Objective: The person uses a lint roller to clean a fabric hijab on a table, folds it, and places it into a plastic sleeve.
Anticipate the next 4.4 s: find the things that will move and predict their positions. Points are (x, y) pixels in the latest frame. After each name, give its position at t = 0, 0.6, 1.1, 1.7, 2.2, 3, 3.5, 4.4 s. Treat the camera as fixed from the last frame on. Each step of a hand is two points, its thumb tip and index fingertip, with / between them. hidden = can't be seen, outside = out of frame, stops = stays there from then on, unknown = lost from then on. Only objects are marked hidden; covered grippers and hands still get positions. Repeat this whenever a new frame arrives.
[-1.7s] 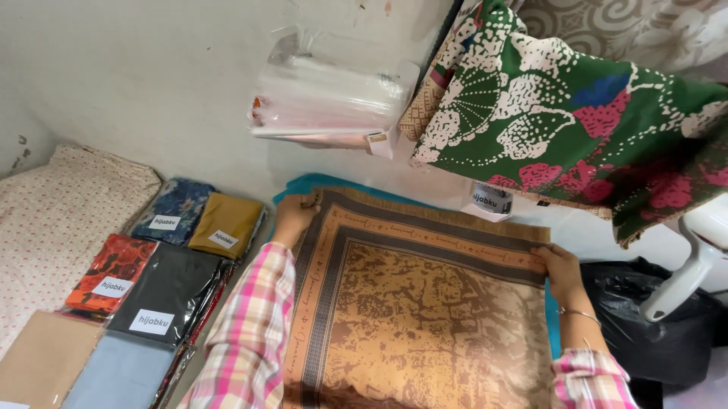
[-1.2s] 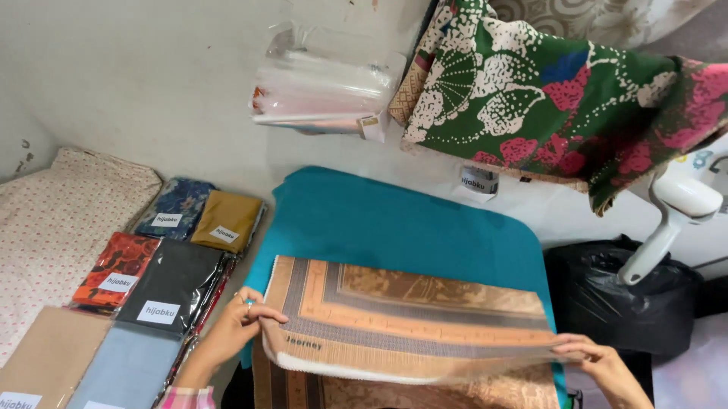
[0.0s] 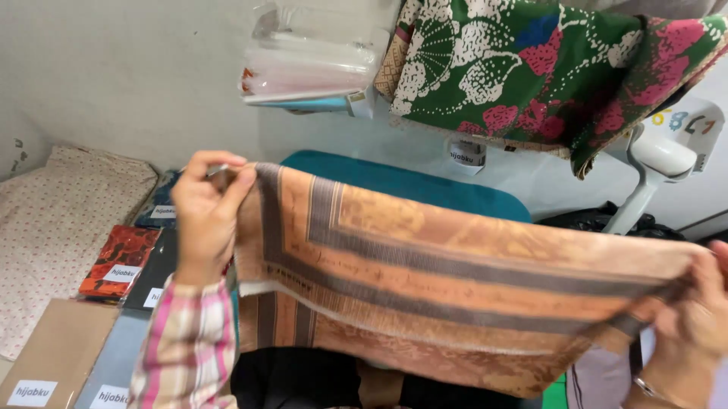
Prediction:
brown patterned hijab: (455, 284) (410, 265) (406, 265) (402, 268) (394, 262) stops
white lint roller: (651, 176) (651, 176) (651, 176) (637, 180) (353, 217) (340, 180) (397, 188) (494, 258)
left hand: (251, 170)/(238, 165) (308, 165)/(304, 161) (310, 182)/(296, 175) (291, 215)/(284, 206) (295, 224)/(296, 204) (305, 222)/(302, 211) stops
right hand: (700, 254)/(716, 249) (517, 218)/(523, 212) (518, 247)/(517, 232) (640, 205)/(637, 210) (394, 262)/(391, 234) (363, 215)/(370, 196) (417, 223)/(425, 205) (500, 304)/(513, 298)

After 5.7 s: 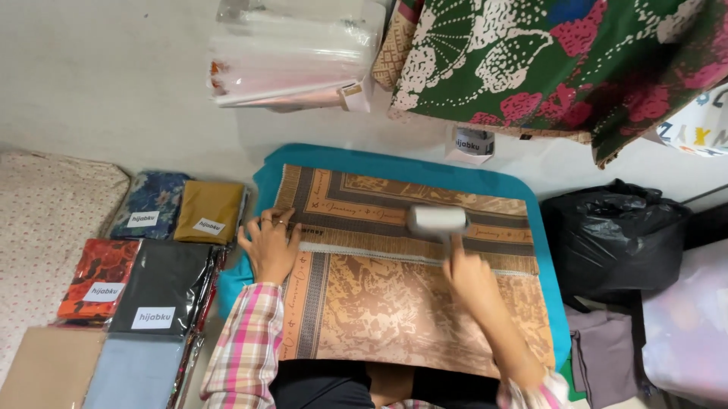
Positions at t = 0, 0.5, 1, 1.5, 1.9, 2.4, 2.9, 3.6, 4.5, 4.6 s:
white lint roller: (440, 225) (327, 200) (374, 280) (272, 278) (448, 352) (475, 316) outside (681, 210) stops
left hand: (296, 226)/(292, 214) (288, 227)/(280, 206) (276, 271)/(259, 256) (248, 340)/(238, 333) (252, 331)/(234, 319) (383, 278)/(377, 248) (388, 355)/(383, 288) (236, 319)/(243, 314) (260, 357)/(232, 344) (262, 359)/(228, 331)
right hand: (441, 260)/(449, 237) (339, 243)/(341, 216) (422, 321)/(407, 283) (326, 297)/(298, 274) (506, 389)/(481, 347) (495, 366)/(491, 324) outside (581, 312)/(573, 331) (539, 367)/(555, 360) (542, 369)/(546, 354)

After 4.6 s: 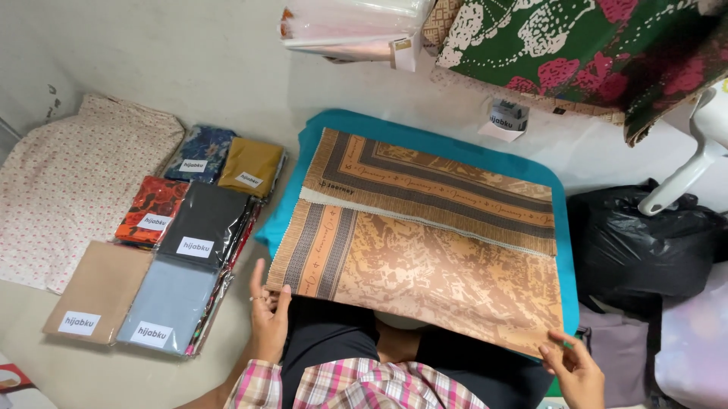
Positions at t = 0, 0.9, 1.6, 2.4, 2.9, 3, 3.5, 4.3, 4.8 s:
left hand: (285, 288)/(258, 260) (303, 268)/(297, 259) (303, 280)/(297, 264) (261, 254)/(276, 248) (249, 257)/(233, 256) (279, 265)/(251, 251) (370, 303)/(366, 285) (329, 197)/(338, 186) (313, 207)/(316, 204)
right hand: (544, 348)/(550, 335) (604, 299)/(601, 295) (576, 346)/(576, 322) (573, 344)/(569, 337) (590, 356)/(599, 352) (590, 353)/(599, 348) (562, 335)/(580, 332) (564, 242)/(556, 234) (553, 273)/(553, 260)

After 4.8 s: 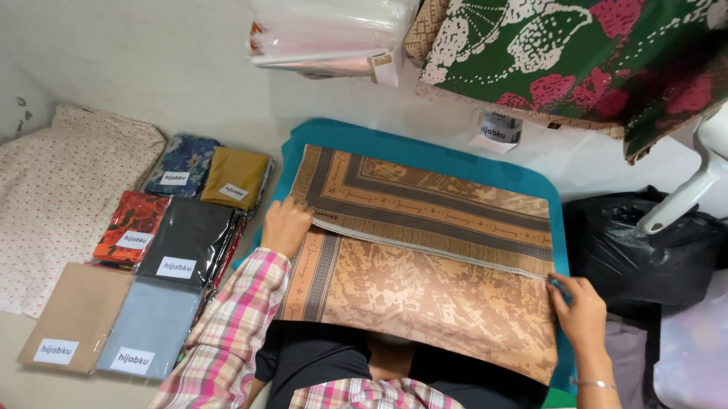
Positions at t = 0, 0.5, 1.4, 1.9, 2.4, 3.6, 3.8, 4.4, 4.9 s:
brown patterned hijab: (419, 256) (417, 252) (427, 221) (429, 217) (428, 218) (427, 259) (419, 260) stops
white lint roller: (700, 176) (700, 176) (700, 176) (700, 176) (700, 176) (700, 176) (700, 176) (700, 176) (721, 151)
left hand: (301, 222)/(304, 218) (314, 309)/(337, 306) (299, 180)/(301, 177) (320, 157)/(321, 151) (331, 163)/(324, 161) (323, 196)/(321, 188) (345, 204)/(342, 195) (350, 224)/(338, 193) (335, 219)/(333, 193)
right hand: (552, 287)/(552, 274) (554, 380)/(543, 347) (597, 227)/(597, 226) (546, 207)/(547, 211) (531, 205)/(542, 203) (546, 243)/(554, 244) (531, 234)/(542, 219) (513, 248)/(527, 227) (685, 193)/outside

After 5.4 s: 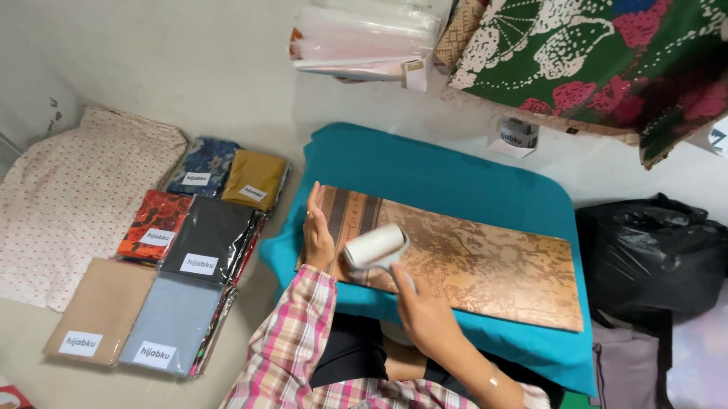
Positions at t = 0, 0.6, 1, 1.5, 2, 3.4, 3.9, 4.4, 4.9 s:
white lint roller: (379, 252) (378, 261) (418, 266) (479, 285) (547, 297) (491, 249) (420, 251) (368, 254) (368, 251)
left hand: (314, 211)/(316, 184) (348, 212)/(346, 189) (350, 221)/(345, 196) (357, 226)/(344, 198) (355, 227)/(338, 201) (350, 228)/(336, 199) (339, 227)/(331, 202) (315, 233)/(310, 195) (316, 241)/(316, 194)
right hand: (402, 299)/(395, 264) (392, 311)/(391, 271) (420, 318)/(427, 281) (479, 330)/(487, 303) (542, 338)/(552, 325) (488, 285)/(494, 265) (424, 299)/(425, 268) (374, 305)/(372, 268) (381, 297)/(375, 262)

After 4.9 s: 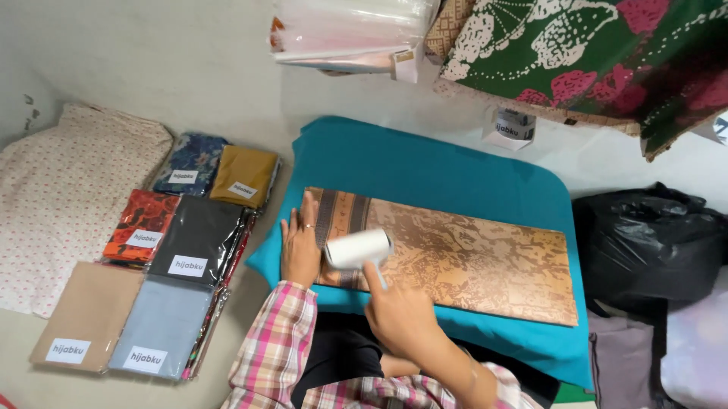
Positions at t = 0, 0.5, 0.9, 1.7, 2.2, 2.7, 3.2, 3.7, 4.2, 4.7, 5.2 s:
brown patterned hijab: (435, 254) (435, 254) (435, 254) (436, 259) (434, 263) (501, 180) (424, 238) stops
white lint roller: (361, 253) (467, 276) (548, 250) (552, 197) (552, 197) (552, 197) (552, 197) (554, 195) (364, 220) (379, 276) (427, 284)
left hand: (308, 242)/(306, 195) (304, 243)/(321, 208) (301, 239)/(318, 208) (349, 205)/(346, 200) (344, 213)/(342, 212) (305, 149)/(312, 151) (277, 263)/(301, 254) (364, 262)/(354, 223) (315, 233)/(304, 200) (339, 236)/(332, 206) (363, 259)/(335, 210)
right hand: (375, 300)/(368, 265) (470, 328)/(476, 289) (535, 285)/(546, 260) (522, 244)/(517, 223) (555, 249)/(556, 246) (669, 214)/(687, 219) (566, 305)/(565, 298) (570, 230)/(580, 211) (402, 254)/(389, 225) (413, 321)/(399, 286) (444, 340)/(447, 298)

